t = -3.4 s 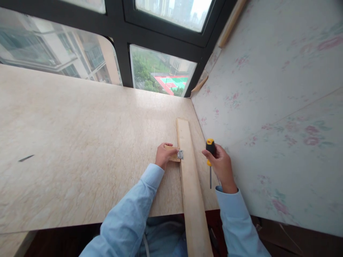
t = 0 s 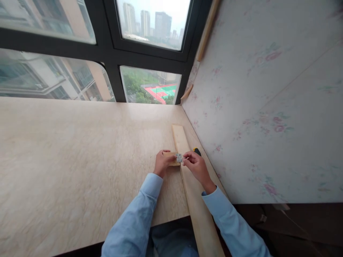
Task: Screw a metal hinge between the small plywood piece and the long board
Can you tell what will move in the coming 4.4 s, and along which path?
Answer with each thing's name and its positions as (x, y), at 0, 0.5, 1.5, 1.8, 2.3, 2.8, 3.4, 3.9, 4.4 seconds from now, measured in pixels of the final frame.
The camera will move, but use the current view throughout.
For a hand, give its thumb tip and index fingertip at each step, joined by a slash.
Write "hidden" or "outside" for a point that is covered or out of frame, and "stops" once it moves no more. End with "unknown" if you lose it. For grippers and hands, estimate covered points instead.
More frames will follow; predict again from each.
black and yellow screwdriver: (197, 152) (197, 152) (197, 152) (199, 156) (204, 153) (205, 147) (197, 145) (199, 148) (194, 147)
right hand: (183, 159)/(184, 158) (182, 160)/(178, 160) (183, 161)/(177, 157) (198, 159)/(198, 154) (206, 155)/(201, 152) (203, 150)/(201, 144) (195, 148)/(193, 145) (190, 150)/(196, 144) (188, 151)/(192, 143)

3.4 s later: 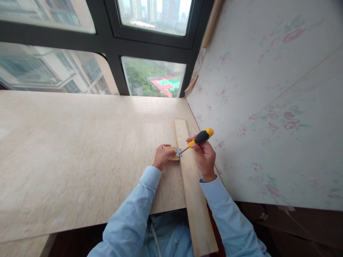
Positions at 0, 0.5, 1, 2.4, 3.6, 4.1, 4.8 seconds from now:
black and yellow screwdriver: (197, 140) (199, 143) (193, 143) (193, 147) (190, 142) (191, 145) (189, 144)
right hand: (194, 144)/(192, 141) (188, 145)/(196, 140) (186, 146)/(191, 138) (189, 148)/(202, 126) (187, 146)/(199, 126) (187, 148)/(200, 126) (183, 148)/(204, 124)

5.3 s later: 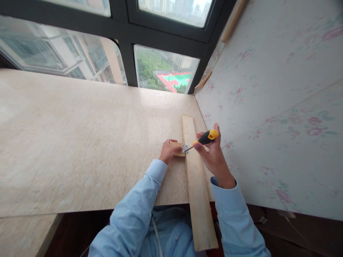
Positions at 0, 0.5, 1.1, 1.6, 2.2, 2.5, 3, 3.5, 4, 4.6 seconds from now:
right hand: (193, 145)/(215, 124) (195, 144)/(215, 124) (201, 144)/(216, 124) (201, 142)/(216, 124) (195, 144)/(215, 124) (198, 142)/(212, 124) (197, 143)/(219, 124) (199, 143)/(219, 124) (201, 144)/(222, 125) (203, 147)/(223, 124)

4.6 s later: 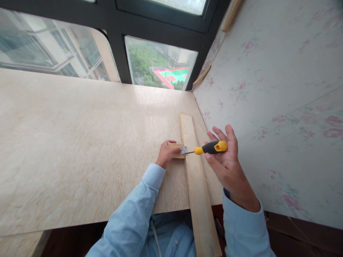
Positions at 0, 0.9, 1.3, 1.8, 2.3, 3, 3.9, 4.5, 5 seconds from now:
black and yellow screwdriver: (207, 148) (205, 146) (203, 144) (205, 147) (207, 145) (211, 147) (210, 151) (223, 148) (212, 146)
left hand: (183, 149)/(176, 143) (183, 149)/(177, 143) (183, 149)/(176, 143) (183, 149)/(176, 143) (182, 147)/(176, 143) (178, 146)/(176, 143) stops
right hand: (206, 152)/(227, 125) (201, 145)/(219, 123) (201, 145)/(211, 125) (205, 149)/(215, 128) (206, 147)/(217, 126) (208, 146)/(225, 125) (202, 143)/(217, 133) (223, 145)/(237, 135) unknown

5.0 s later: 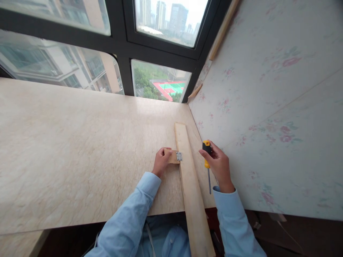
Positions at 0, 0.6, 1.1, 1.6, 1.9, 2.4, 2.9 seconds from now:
small plywood piece: (174, 156) (174, 157) (175, 154) (184, 152) (188, 156) (185, 156) (185, 156)
left hand: (172, 151)/(172, 150) (172, 150)/(172, 150) (170, 150)/(174, 149) (180, 160)/(182, 155) (182, 163)/(183, 154) (179, 162)/(181, 158) (178, 162)/(181, 158)

